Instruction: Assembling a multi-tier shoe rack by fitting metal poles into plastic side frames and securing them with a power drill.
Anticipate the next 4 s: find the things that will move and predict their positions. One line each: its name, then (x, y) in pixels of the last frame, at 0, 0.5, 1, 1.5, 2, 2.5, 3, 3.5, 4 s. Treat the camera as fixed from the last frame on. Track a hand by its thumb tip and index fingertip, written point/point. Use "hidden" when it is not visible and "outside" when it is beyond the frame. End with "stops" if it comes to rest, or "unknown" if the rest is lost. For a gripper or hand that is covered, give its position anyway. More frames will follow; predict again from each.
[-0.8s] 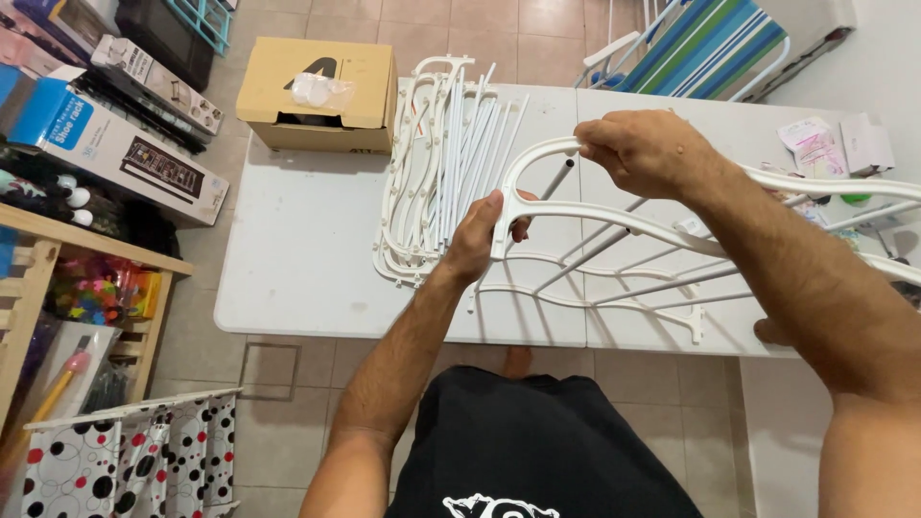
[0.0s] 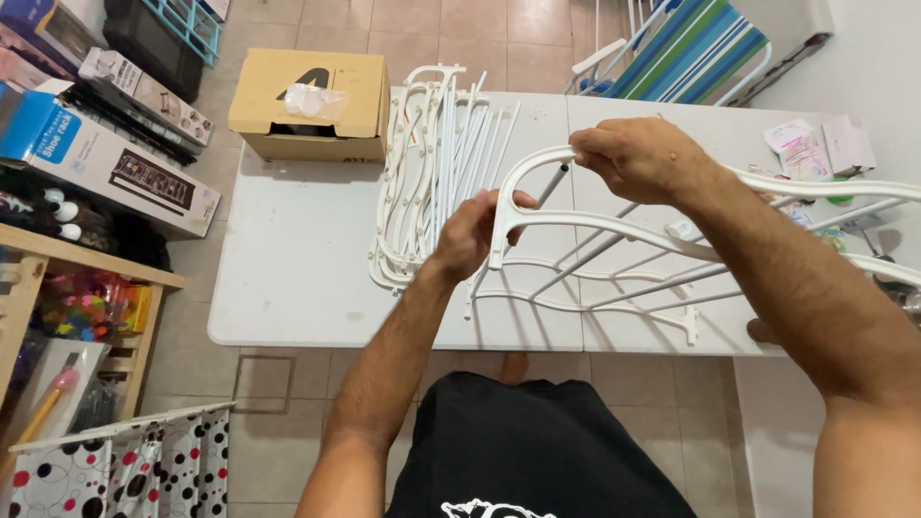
white wavy plastic side frame: (708, 219) (715, 222) (712, 222) (711, 223) (732, 222) (722, 218) stops
left hand: (485, 190)/(529, 206) (569, 175)/(573, 182) (549, 165)/(568, 180) (566, 152)/(570, 175) (610, 318)/(617, 288) (625, 247)/(633, 241) (627, 238)/(637, 253) (630, 231)/(634, 258) (670, 178)/(690, 156)
right hand: (583, 151)/(568, 147) (579, 158)/(570, 158) (576, 160)/(563, 154) (576, 158)/(574, 149) (620, 173)/(617, 140) (634, 246)/(633, 228) (634, 250)/(629, 235) (635, 247)/(636, 233) (695, 182)/(688, 158)

